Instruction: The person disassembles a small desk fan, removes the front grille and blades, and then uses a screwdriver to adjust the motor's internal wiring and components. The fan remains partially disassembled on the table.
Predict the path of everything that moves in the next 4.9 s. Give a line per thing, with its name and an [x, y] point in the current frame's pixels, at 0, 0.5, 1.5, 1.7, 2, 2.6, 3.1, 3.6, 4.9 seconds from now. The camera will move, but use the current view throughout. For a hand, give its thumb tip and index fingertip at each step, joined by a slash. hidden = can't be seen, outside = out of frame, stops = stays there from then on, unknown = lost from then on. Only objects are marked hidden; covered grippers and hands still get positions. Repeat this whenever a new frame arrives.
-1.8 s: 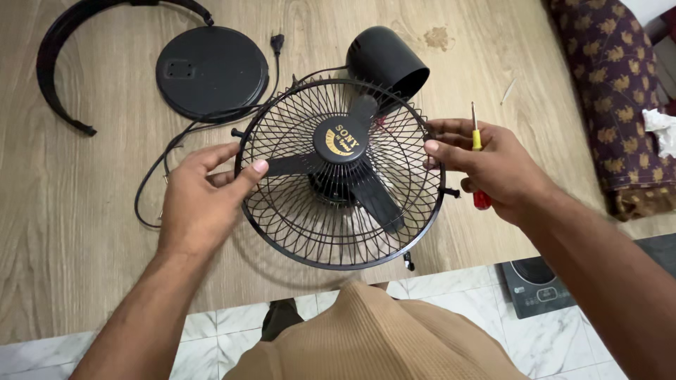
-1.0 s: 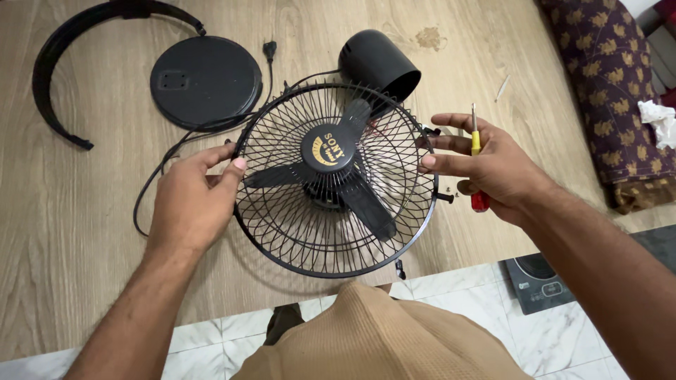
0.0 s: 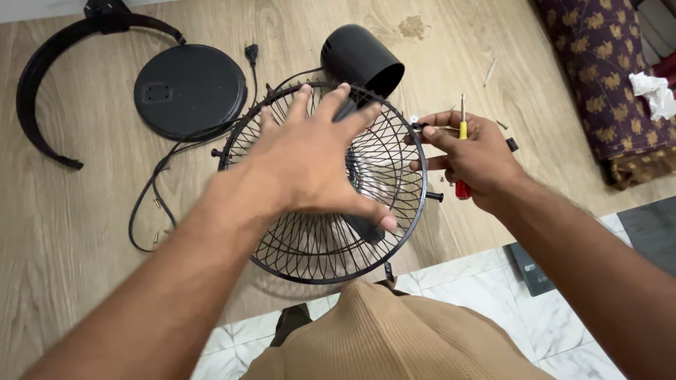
black desk fan head with wire cage: [323, 184] [325, 178] [330, 166] [330, 163] [333, 166] [332, 166] [331, 168] [333, 172] [332, 180]
red and yellow screwdriver: [463, 147] [462, 151] [478, 220] [482, 222] [493, 170] [457, 124] [456, 121] [454, 124] [446, 113]
left hand: [380, 228]/[365, 108] [387, 223]/[380, 107] [414, 167]/[360, 85] [416, 160]/[361, 79] [418, 172]/[370, 90] [420, 184]/[377, 92] [422, 184]/[383, 90] [316, 84]/[244, 53] [382, 87]/[383, 90]
right hand: [429, 130]/[421, 127] [429, 132]/[420, 129] [442, 205]/[432, 209] [450, 203]/[432, 205] [461, 149]/[451, 144] [419, 117]/[409, 106] [422, 125]/[414, 115] [423, 117]/[416, 116] [407, 111]/[401, 106]

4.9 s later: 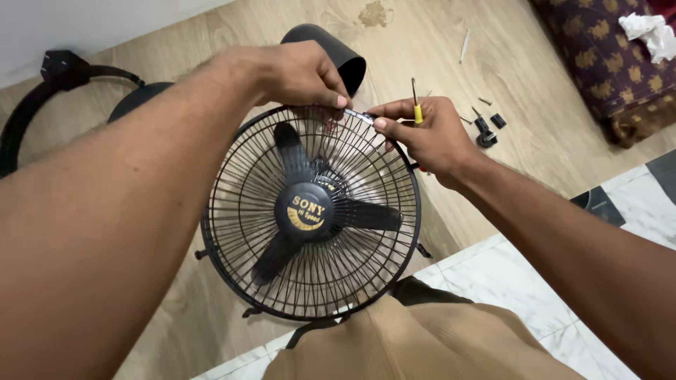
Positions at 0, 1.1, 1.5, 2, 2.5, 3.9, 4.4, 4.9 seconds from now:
black desk fan head with wire cage: [312, 211] [313, 215] [313, 212] [315, 213] [318, 215] [297, 221] [273, 233] [278, 235]
red and yellow screwdriver: [419, 119] [405, 115] [404, 116] [406, 113] [401, 114] [415, 149] [370, 161] hidden
left hand: [345, 105]/[348, 106] [355, 114]/[344, 125] [364, 161]/[343, 117] [368, 152]/[337, 138] [366, 144]/[336, 122] [223, 314]/[237, 297] [202, 309]/[211, 296] [214, 292]/[221, 279]
right hand: [376, 125]/[370, 120] [373, 127]/[365, 116] [377, 126]/[369, 114] [375, 126]/[367, 114] [375, 124]/[364, 116] [376, 140]/[360, 125] [315, 208]/[334, 125] [240, 281]/[242, 146]

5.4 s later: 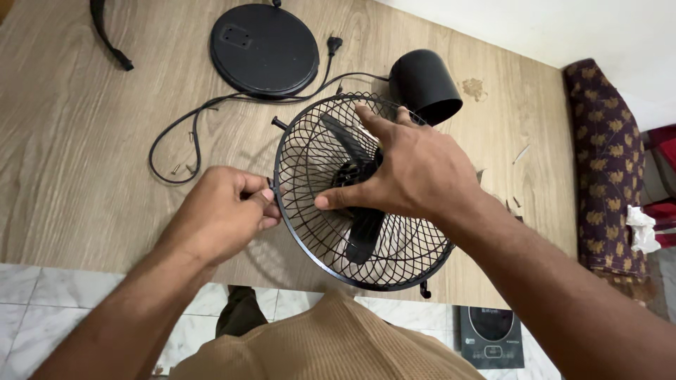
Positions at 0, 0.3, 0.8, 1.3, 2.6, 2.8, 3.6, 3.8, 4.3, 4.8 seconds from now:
black desk fan head with wire cage: [367, 192] [368, 192] [372, 191] [366, 195] [368, 194] [369, 193] [362, 202] [364, 205] stops
red and yellow screwdriver: hidden hidden hidden hidden [490, 170] [459, 80] [338, 72] [336, 75] [339, 74] [335, 77]
left hand: [277, 189]/[290, 204] [266, 203]/[268, 203] [276, 200]/[281, 197] [307, 105]/[310, 93] [299, 117]/[305, 120] [298, 120]/[306, 116] [297, 120]/[302, 110] [286, 129]/[297, 120] [280, 125]/[296, 116] [285, 129]/[302, 121]
right hand: [322, 215]/[367, 103] [323, 219]/[365, 111] [332, 222]/[364, 113] [397, 169]/[460, 111] [442, 160]/[461, 154] [416, 105]/[438, 98] [324, 110]/[318, 106] [323, 112]/[318, 108] [327, 110]/[317, 106] [335, 110]/[321, 109]

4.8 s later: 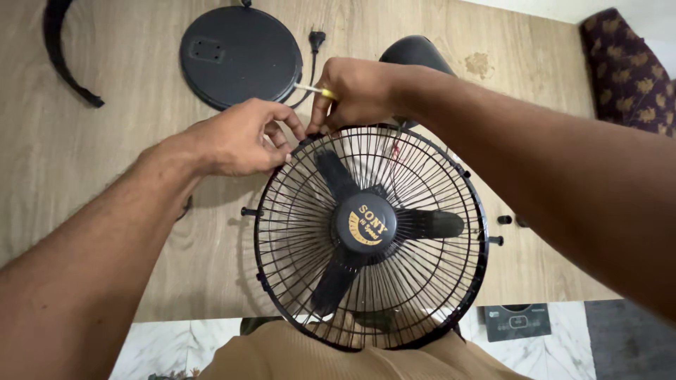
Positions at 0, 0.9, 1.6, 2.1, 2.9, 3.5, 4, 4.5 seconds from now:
black desk fan head with wire cage: [371, 234] [383, 213] [388, 225] [396, 218] [400, 215] [396, 217] [397, 220] [430, 184]
red and yellow screwdriver: [328, 94] [541, 291] [517, 283] [538, 265] [531, 250] [534, 253] [516, 267] [563, 235]
left hand: [281, 159]/[298, 145] [278, 166]/[296, 130] [352, 179]/[293, 199] [370, 167]/[267, 117] [467, 254]/[391, 135] [407, 203]/[319, 134] [279, 170]/[330, 203] [298, 154]/[333, 181]
right hand: [332, 130]/[317, 129] [503, 254]/[481, 252] [496, 244]/[476, 254] [513, 212]/[497, 221] [520, 213]/[496, 198] [523, 217]/[498, 194] [524, 211]/[468, 208] [511, 241]/[521, 182]

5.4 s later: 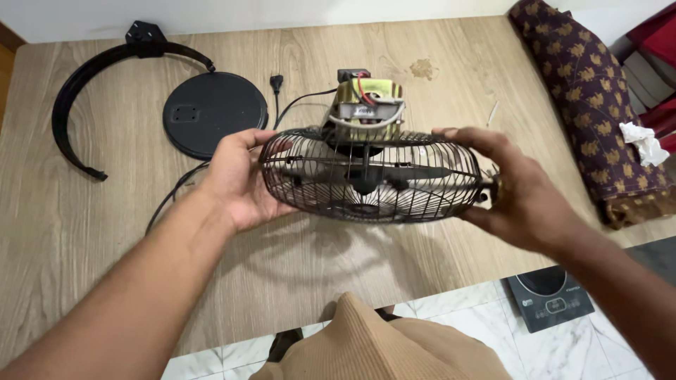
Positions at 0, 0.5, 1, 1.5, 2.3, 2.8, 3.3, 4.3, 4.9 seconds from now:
black desk fan head with wire cage: [370, 169] [365, 200] [365, 204] [360, 207] [362, 196] [358, 199] [359, 197] stops
red and yellow screwdriver: [497, 190] [484, 221] [475, 242] [475, 242] [477, 231] [480, 238] [484, 237] [498, 167] [502, 203]
bent metal strip bracket: [450, 155] [450, 155] [450, 155] [450, 155] [450, 155] [450, 155] [450, 155] [463, 152] [459, 169]
small black capacitor: [352, 75] [363, 111] [368, 144] [359, 167] [360, 152] [348, 169] [346, 161] [347, 152] [349, 203]
left hand: [274, 133]/[313, 146] [275, 179]/[293, 155] [285, 202]/[294, 164] [281, 209]/[285, 184] [281, 201]/[285, 175] [272, 207]/[272, 199] [270, 210]/[270, 201] [345, 159]/[332, 146] [346, 220]/[339, 200]
right hand: [450, 211]/[452, 137] [427, 237]/[443, 187] [445, 252]/[447, 199] [438, 234]/[443, 197] [440, 219]/[446, 188] [445, 220]/[441, 215] [455, 218]/[447, 224] [467, 167]/[470, 169] [461, 182]/[461, 190]

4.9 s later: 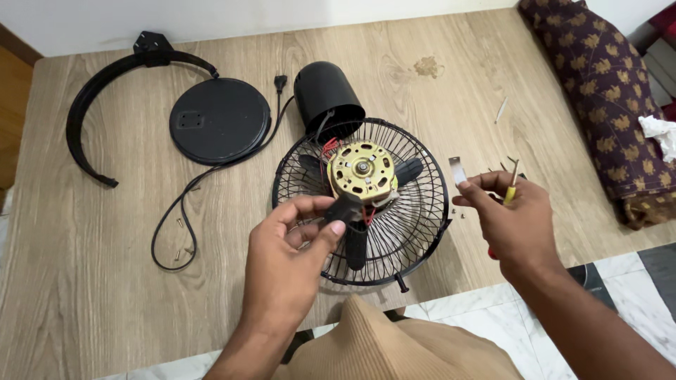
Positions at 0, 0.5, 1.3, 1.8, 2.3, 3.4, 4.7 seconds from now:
red and yellow screwdriver: [507, 206] [501, 208] [495, 160] [494, 165] [482, 172] [489, 188] [492, 160]
bent metal strip bracket: [458, 172] [449, 182] [428, 159] [426, 157] [427, 167] [434, 182] [426, 144]
small black capacitor: [344, 210] [360, 235] [330, 240] [329, 238] hidden hidden hidden
left hand: [341, 227]/[335, 207] [356, 249]/[352, 227] [318, 240]/[317, 218] [327, 235]/[319, 214] [381, 201]/[321, 145] [389, 221]/[364, 159] [381, 209]/[352, 146]
right hand: [464, 184]/[464, 193] [454, 191]/[456, 199] [428, 169]/[428, 146] [431, 169]/[434, 148] [426, 171]/[420, 146] [436, 186]/[434, 166] [430, 153]/[440, 132]

